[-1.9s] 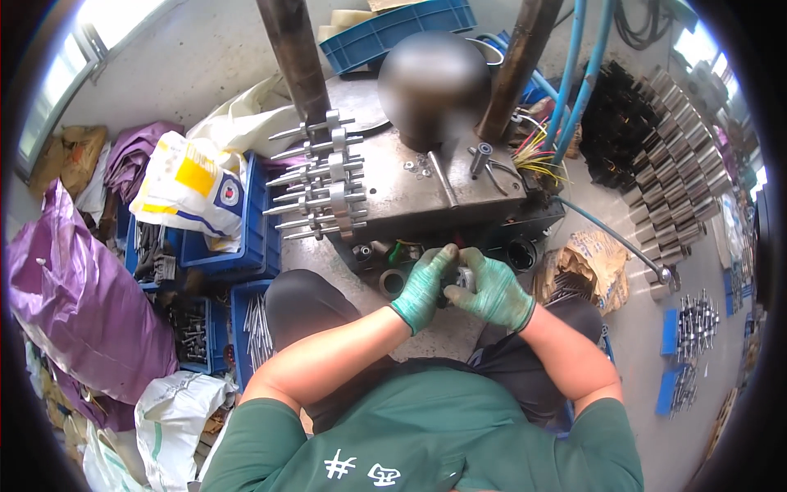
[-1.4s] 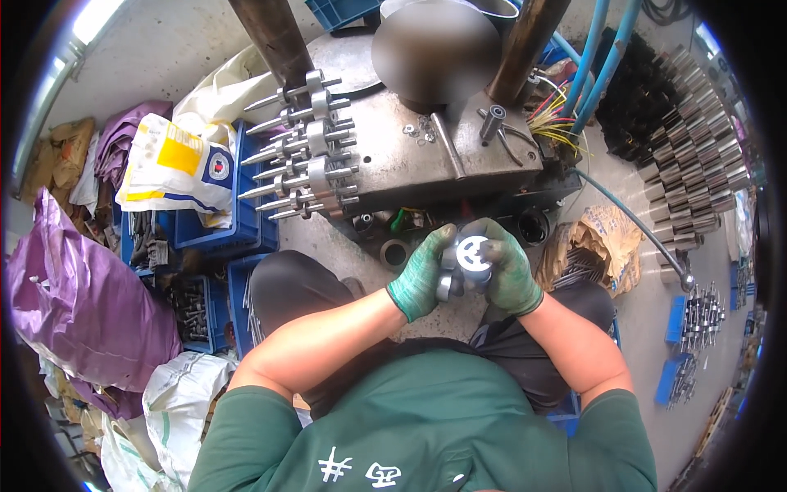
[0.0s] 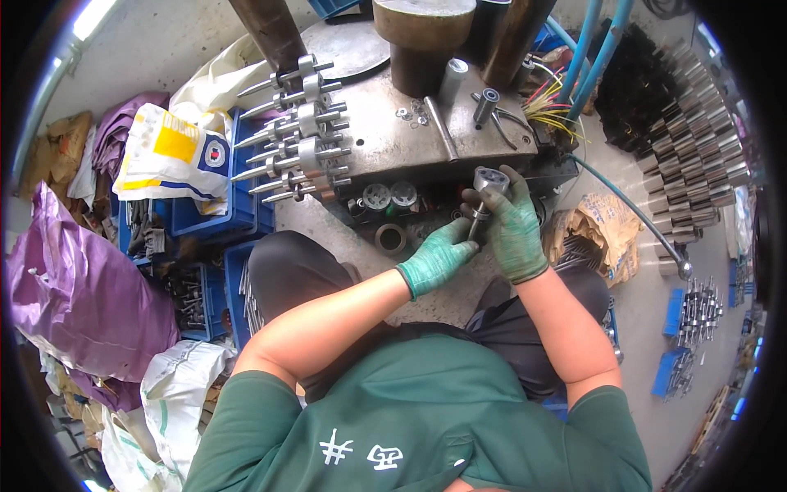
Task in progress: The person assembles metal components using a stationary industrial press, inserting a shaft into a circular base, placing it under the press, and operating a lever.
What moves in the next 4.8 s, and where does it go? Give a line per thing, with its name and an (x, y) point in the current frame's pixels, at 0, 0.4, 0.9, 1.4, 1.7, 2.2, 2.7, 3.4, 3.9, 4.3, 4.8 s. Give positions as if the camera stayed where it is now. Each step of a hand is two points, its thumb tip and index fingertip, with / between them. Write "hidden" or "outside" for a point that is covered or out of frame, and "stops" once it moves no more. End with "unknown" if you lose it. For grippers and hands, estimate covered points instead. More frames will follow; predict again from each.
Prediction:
long blue press lever with ball knob: (633, 205) (633, 205) (633, 205) (633, 205) (633, 205) (629, 197) (636, 146) (633, 179) (615, 190) (611, 214) (608, 214)
steel sleeve tube: (440, 128) (440, 128) (440, 128) (440, 128) (448, 121) (396, 58) outside outside outside outside outside
round slotted metal base: (491, 182) (530, 110) outside outside stops
thin steel shaft: (476, 221) (474, 207) (478, 195) (481, 188) (473, 190) (436, 95) outside outside outside stops
left hand: (473, 249)/(482, 231) (481, 224)/(486, 221) (486, 200)/(491, 200) (486, 187)/(489, 184) (478, 194)/(477, 186) (448, 99)/(436, 54) outside outside outside outside outside
right hand: (489, 191)/(497, 167) (517, 118)/(532, 92) (446, 5)/outside outside (577, 92)/(573, 60) (672, 224)/(676, 207) (668, 83)/(678, 79) (678, 173)/(681, 161) (646, 251)/(639, 225) (629, 284)/(624, 268) (622, 288)/(622, 284)

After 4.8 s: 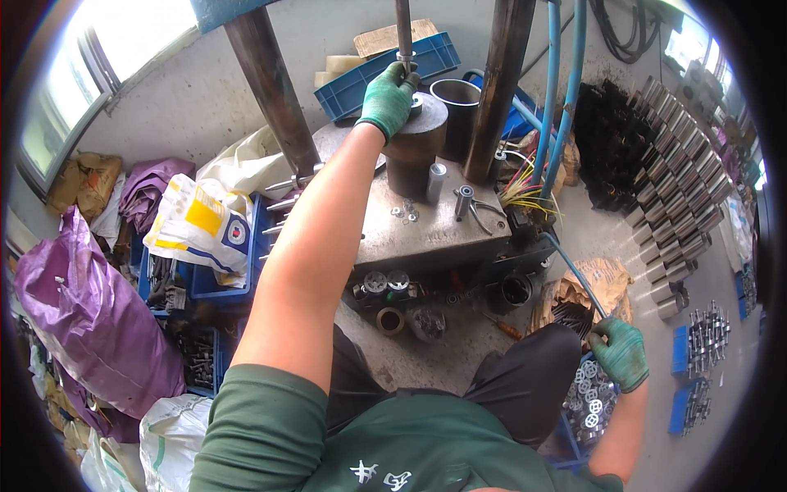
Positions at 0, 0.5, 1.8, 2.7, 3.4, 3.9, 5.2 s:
long blue press lever with ball knob: (578, 276) (582, 267) (583, 272) (580, 266) (581, 267) (597, 203) (595, 247)
steel sleeve tube: (403, 26) (406, 35) (405, 39) (405, 48) (404, 47) (402, 42) (430, 219)
round slotted metal base: (414, 105) (414, 105) (414, 105) (414, 105) (414, 105) (412, 106) (456, 301)
thin steel shaft: (407, 69) (410, 74) (409, 87) (409, 91) (407, 91) (408, 90) (449, 278)
left hand: (415, 77)/(414, 71) (416, 80)/(415, 75) (414, 68)/(415, 71) (408, 72)/(412, 77) (408, 72)/(410, 74) (412, 76)/(411, 72) (450, 261)/(460, 275)
right hand: (596, 336)/(597, 333) (609, 316)/(610, 305) (606, 332)/(603, 326) (612, 326)/(605, 313) (616, 319)/(608, 307) (628, 129)/(636, 113) (629, 236)/(632, 221)

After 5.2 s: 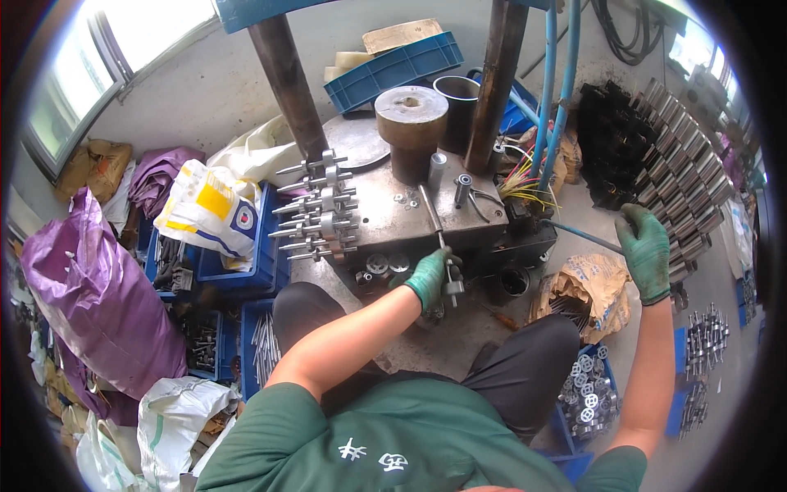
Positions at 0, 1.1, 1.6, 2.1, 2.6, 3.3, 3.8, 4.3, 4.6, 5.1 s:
thin steel shaft: hidden hidden hidden hidden hidden (241, 311) (401, 224) (444, 249) (446, 254) (449, 254)
small metal pliers: (482, 202) (482, 202) (482, 202) (482, 202) (482, 202) (481, 203) (465, 186) (484, 202) stops
left hand: (448, 248)/(458, 262) (255, 177)/(268, 171) (256, 338)/(259, 337) (278, 372)/(279, 373) (290, 355)/(280, 351) (250, 325)/(253, 315) (408, 244)/(416, 229) (442, 282)/(448, 272) stops
right hand: (621, 225)/(624, 211) (491, 273)/(490, 259) (428, 248)/(430, 244) (430, 241)/(429, 242) (479, 272)/(479, 273) (487, 211)/(488, 196) (465, 193)/(466, 174) (455, 218)/(449, 205) (459, 227)/(450, 216) (456, 225)/(445, 222)

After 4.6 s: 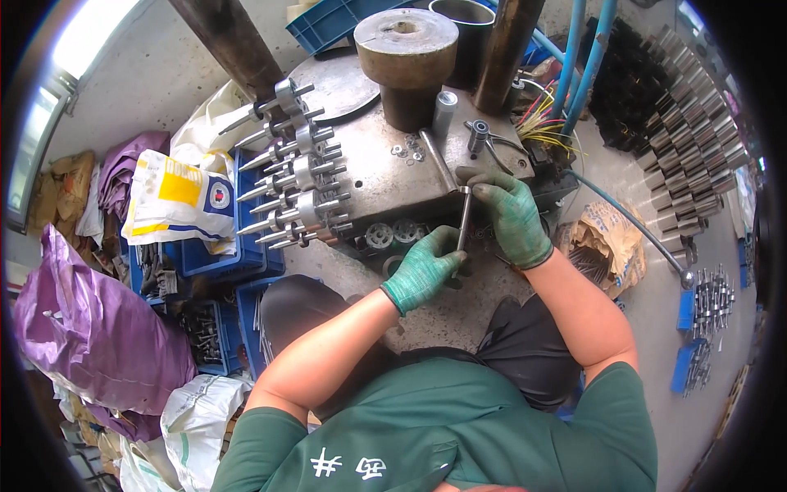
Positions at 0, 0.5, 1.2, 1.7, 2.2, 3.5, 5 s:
long blue press lever with ball knob: (635, 219) (635, 219) (635, 219) (635, 219) (635, 219) hidden (627, 180)
steel sleeve tube: (438, 160) (438, 160) (438, 160) (438, 160) (438, 160) (438, 160) (459, 164)
round slotted metal base: (407, 231) (407, 231) (407, 231) (404, 226) (408, 227) (478, 78) (414, 22)
thin steel shaft: (465, 219) (469, 220) (441, 221) hidden hidden (478, 227) (479, 245)
left hand: (465, 256)/(466, 244) (469, 253)/(471, 240) (423, 241)/(425, 245) (393, 226)/(396, 224) (396, 224)/(394, 227) (485, 254)/(490, 251) (585, 150)/(579, 122)
right hand: (481, 186)/(468, 171) (479, 185)/(462, 180) (448, 229)/(443, 208) (426, 229)/(424, 224) (421, 241)/(417, 226) (480, 94)/(486, 59) (626, 245)/(629, 234)

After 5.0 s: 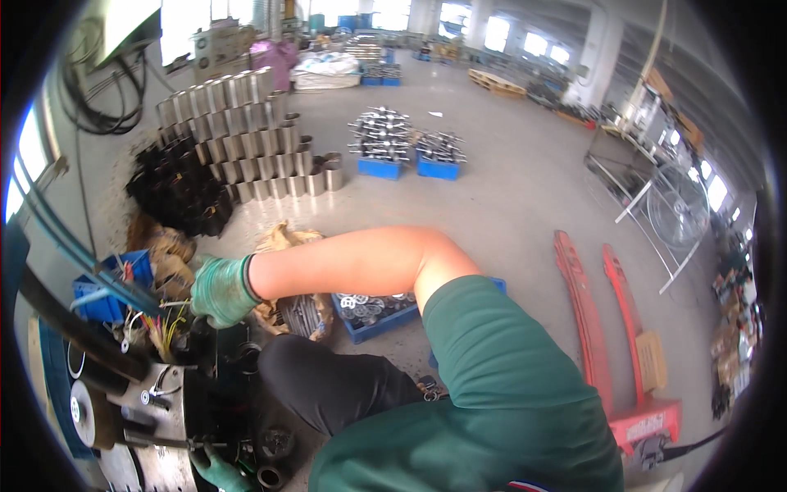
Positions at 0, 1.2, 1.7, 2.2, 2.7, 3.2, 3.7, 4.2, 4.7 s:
long blue press lever with ball knob: (176, 303) (168, 285) (185, 296) (189, 323) (211, 329) (212, 328) (201, 330) (175, 288) (214, 330)
thin steel shaft: (207, 445) hidden (62, 405) (59, 403) (57, 396) (59, 395) (60, 400) stops
right hand: (214, 323)/(213, 313) (132, 232)/(133, 229) (170, 259)/(167, 237) (235, 314)/(226, 310) (271, 331)/(275, 322) (268, 327)/(273, 320) (246, 313)/(240, 305) (147, 228)/(142, 216) (275, 332)/(277, 325)

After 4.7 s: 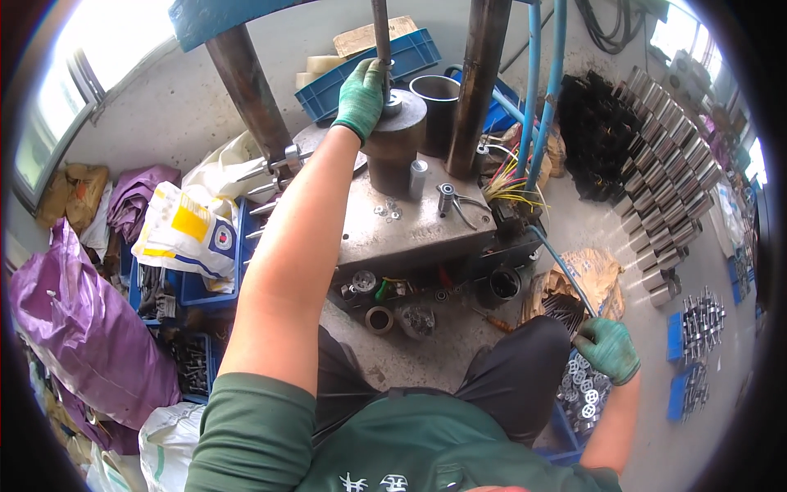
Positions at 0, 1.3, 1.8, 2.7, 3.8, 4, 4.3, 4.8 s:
long blue press lever with ball knob: (566, 272) (569, 260) (588, 236) (587, 201) (588, 238) (585, 238) (567, 243) (591, 252)
steel sleeve tube: (381, 31) (384, 42) (384, 41) (395, 150) (411, 219) stops
round slotted metal base: (391, 106) (391, 106) (391, 106) (449, 248) (380, 241) hidden hidden hidden
thin steel shaft: (386, 84) (388, 89) (390, 89) (438, 226) (351, 226) (277, 199) hidden hidden
left hand: (379, 63)/(388, 67) (381, 75)/(391, 70) (387, 74)/(393, 70) (431, 204)/(445, 211) (353, 221)/(356, 215) (265, 182)/(274, 176) (248, 199)/(263, 192) (231, 350)/(230, 351)
right hand: (580, 339)/(582, 337) (600, 318)/(592, 309) (629, 211)/(632, 199) (614, 130)/(622, 138) (631, 215)/(631, 202) (628, 219)/(627, 206) (607, 253)/(608, 238) (496, 268)/(488, 262)

